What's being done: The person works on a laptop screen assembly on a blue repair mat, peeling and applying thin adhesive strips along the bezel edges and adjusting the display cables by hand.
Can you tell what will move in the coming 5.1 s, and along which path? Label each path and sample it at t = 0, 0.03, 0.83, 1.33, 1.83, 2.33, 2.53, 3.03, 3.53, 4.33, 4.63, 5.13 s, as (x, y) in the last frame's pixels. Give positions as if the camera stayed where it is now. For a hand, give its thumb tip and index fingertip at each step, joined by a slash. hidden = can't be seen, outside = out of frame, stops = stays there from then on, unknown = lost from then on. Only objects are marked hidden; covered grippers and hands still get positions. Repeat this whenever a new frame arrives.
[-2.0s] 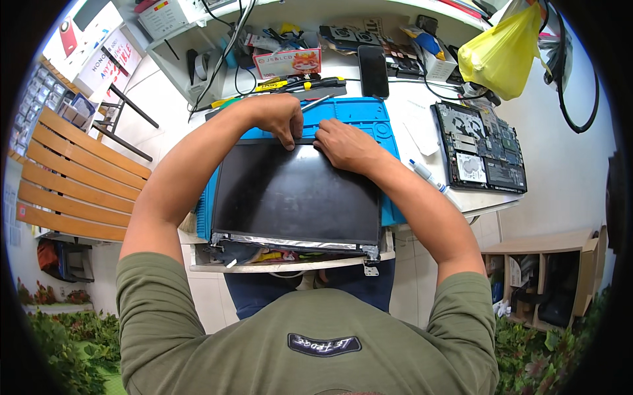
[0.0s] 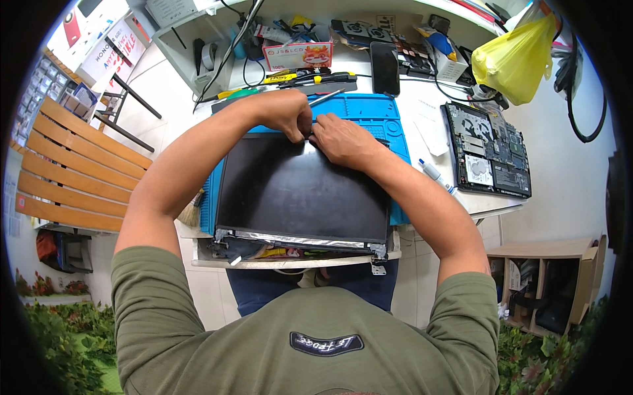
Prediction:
thin black bezel strip: (307, 136) (307, 136) (305, 139) (302, 138) (298, 136) (290, 135) (286, 137) (276, 137) (266, 138) (345, 139) stops
left hand: (297, 140)/(301, 132) (296, 140)/(301, 132) (293, 140)/(295, 132) (279, 141)/(289, 133) (272, 143)/(279, 132) (264, 143)/(270, 131) (263, 144)/(269, 132) (256, 142)/(260, 134) (250, 143)/(254, 133) (247, 144)/(250, 135) (247, 145)/(250, 135) (242, 141)/(246, 134)
right hand: (314, 141)/(321, 135) (314, 142)/(320, 135) (309, 141)/(315, 136) (310, 144)/(316, 137) (305, 142)/(311, 135) (296, 142)/(306, 135) (289, 142)/(297, 135) (271, 144)/(276, 135) (271, 143)/(277, 138) (266, 142)/(270, 138) (270, 142)/(272, 138) (265, 142)/(266, 137)

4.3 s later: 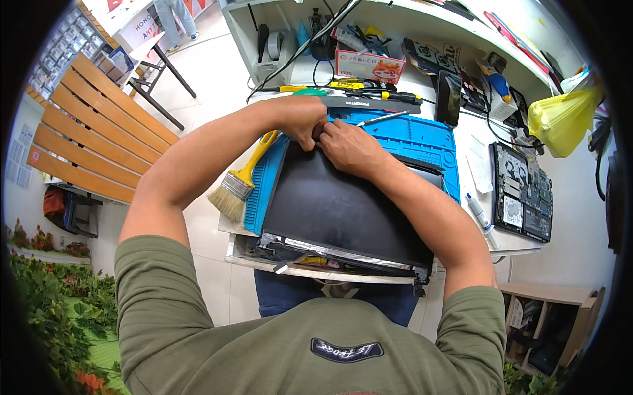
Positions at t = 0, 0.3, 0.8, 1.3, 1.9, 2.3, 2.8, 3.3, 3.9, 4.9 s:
laptop screen assembly: (347, 204) (347, 206) (347, 205) (346, 207) (349, 207) (359, 212) stops
thin black bezel strip: (404, 160) (406, 161) (405, 160) (415, 161) (336, 143) (357, 146) (388, 139) (415, 150) (413, 158) (415, 160)
thin white cable: hidden hidden hidden hidden hidden (453, 212) (453, 212) (449, 182) (437, 176) (432, 175)
left hand: (305, 145)/(309, 136) (306, 146)/(309, 137) (301, 141)/(304, 134) (300, 144)/(303, 135) (300, 143)/(297, 134) (308, 143)/(307, 132) (385, 148)/(391, 141) (411, 156)/(415, 156) (415, 168)/(416, 159) (417, 169)/(417, 161)
right hand: (325, 147)/(329, 144) (328, 148)/(330, 144) (324, 146)/(325, 142) (321, 148)/(325, 143) (348, 160)/(353, 144) (408, 153)/(401, 145) (441, 158)/(457, 138) (444, 183)/(444, 178) (441, 179)/(442, 178) (439, 177)/(441, 175)

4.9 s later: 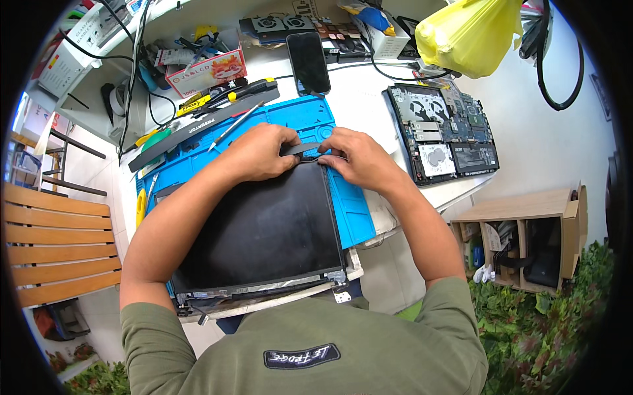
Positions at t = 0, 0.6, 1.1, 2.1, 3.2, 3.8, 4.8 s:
thin white cable: (318, 157) (320, 158) (353, 193) stops
left hand: (294, 161)/(294, 150) (296, 165)/(293, 153) (291, 152)/(285, 139) (295, 154)/(290, 137) (290, 166)/(291, 147) (291, 165)/(292, 150) (307, 176)/(303, 139)
right hand: (325, 159)/(327, 155) (324, 157)/(324, 155) (356, 212)/(356, 198) (345, 265)/(345, 260) (351, 289)/(342, 261) (356, 290)/(344, 260) (360, 296)/(338, 258)

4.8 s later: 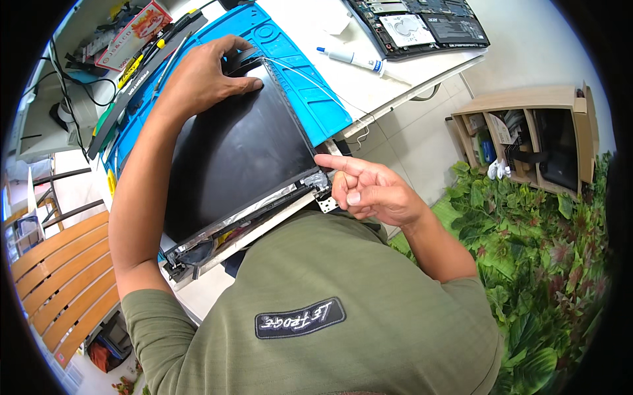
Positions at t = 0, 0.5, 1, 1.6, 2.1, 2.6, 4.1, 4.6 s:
thin black bezel strip: (230, 65) (178, 108) stops
left hand: (256, 82)/(242, 49) (287, 137)/(293, 107) (302, 171)/(310, 148) (302, 168)/(310, 150) stops
right hand: (351, 199)/(317, 161) (363, 200)/(318, 158) (364, 200)/(317, 157) (332, 173)/(322, 162) (333, 164)/(317, 156) (321, 169)/(317, 162) (331, 173)/(321, 165) (335, 176)/(324, 172)

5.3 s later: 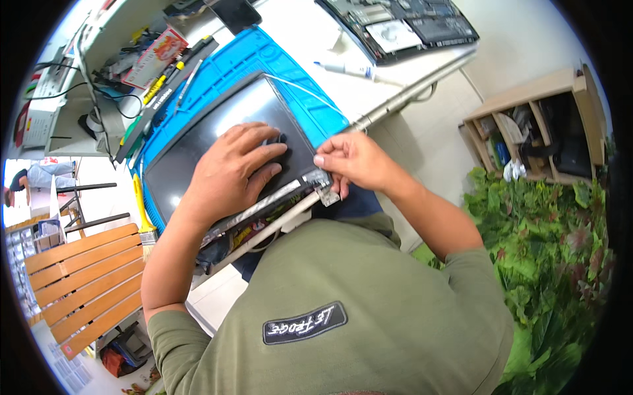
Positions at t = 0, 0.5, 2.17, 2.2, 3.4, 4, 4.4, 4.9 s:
thin black bezel strip: (193, 117) (198, 121) (233, 94) (232, 93) (226, 80) (230, 92) stops
thin white cable: (313, 96) (313, 96) hidden hidden (277, 80) (280, 95) (286, 106) (282, 101)
left hand: (272, 168)/(281, 148) (236, 138)/(240, 120) (245, 97)/(240, 77) (245, 97)/(241, 76) (225, 92)/(227, 85) (243, 106)/(233, 101) (247, 110)/(233, 103) (243, 112)/(232, 104)
right hand: (317, 161)/(315, 163) (318, 153)/(322, 169) (277, 82)/(280, 66) (277, 83)/(279, 68) (276, 78)/(278, 75) (278, 87)/(277, 83) (285, 97)/(282, 91) (278, 95)/(274, 84)

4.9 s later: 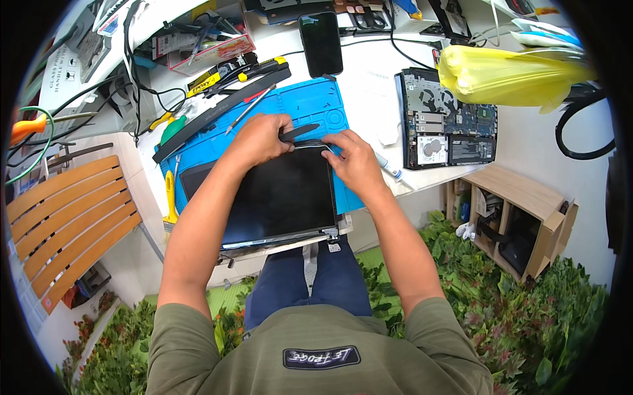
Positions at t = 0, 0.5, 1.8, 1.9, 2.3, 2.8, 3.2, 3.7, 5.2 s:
thin black bezel strip: (288, 136) (283, 132) (301, 137) (301, 137) (304, 137) stops
left hand: (290, 150)/(281, 138) (289, 147)/(282, 137) (306, 147)/(297, 138) (308, 147)/(297, 136) (312, 146)/(300, 137) (312, 148)/(301, 139) (314, 147)/(301, 139) (313, 146)/(300, 139) (318, 143)/(299, 139)

